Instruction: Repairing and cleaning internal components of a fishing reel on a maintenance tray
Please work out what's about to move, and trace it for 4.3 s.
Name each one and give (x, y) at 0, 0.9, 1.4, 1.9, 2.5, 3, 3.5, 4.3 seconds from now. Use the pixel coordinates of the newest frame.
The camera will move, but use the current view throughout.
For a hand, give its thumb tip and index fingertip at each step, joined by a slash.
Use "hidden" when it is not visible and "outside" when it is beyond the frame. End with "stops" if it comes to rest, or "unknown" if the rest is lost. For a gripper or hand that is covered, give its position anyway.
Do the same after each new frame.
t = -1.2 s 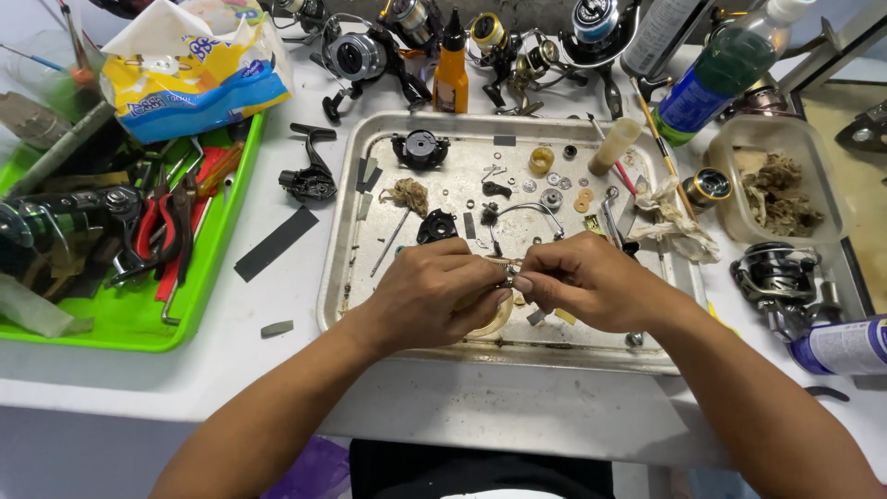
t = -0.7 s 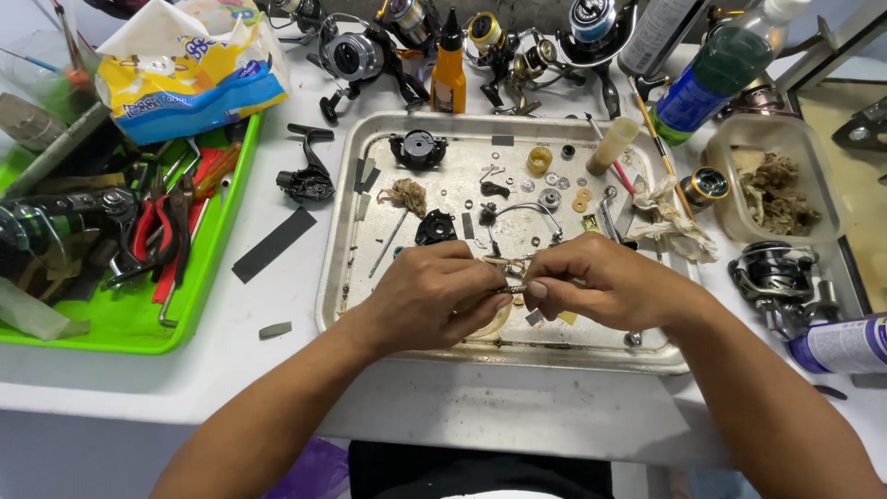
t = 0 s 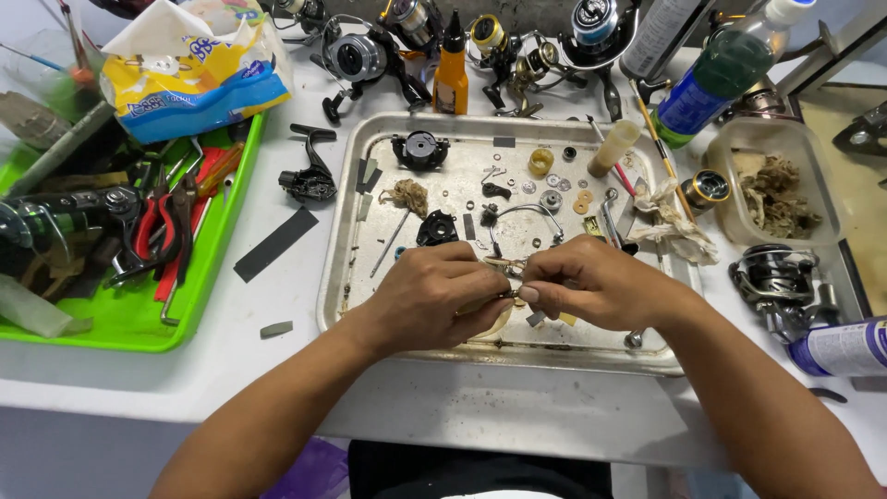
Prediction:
small metal pinion gear: (513, 292) (515, 292) (516, 293) (512, 292) (508, 275) (512, 264) (513, 264) (513, 251)
left hand: (506, 299)/(506, 294) (507, 300)/(506, 295) (506, 296)/(507, 293) (506, 298)/(506, 297) (511, 288)/(507, 284) (511, 281)/(510, 271) (516, 285)/(510, 285) (511, 279)/(502, 279)
right hand: (523, 289)/(538, 311) (525, 291)/(538, 312) (522, 293)/(541, 313) (518, 291)/(538, 314) (516, 271)/(514, 282) (524, 245)/(515, 266) (520, 246)/(516, 264) (523, 262)/(516, 228)

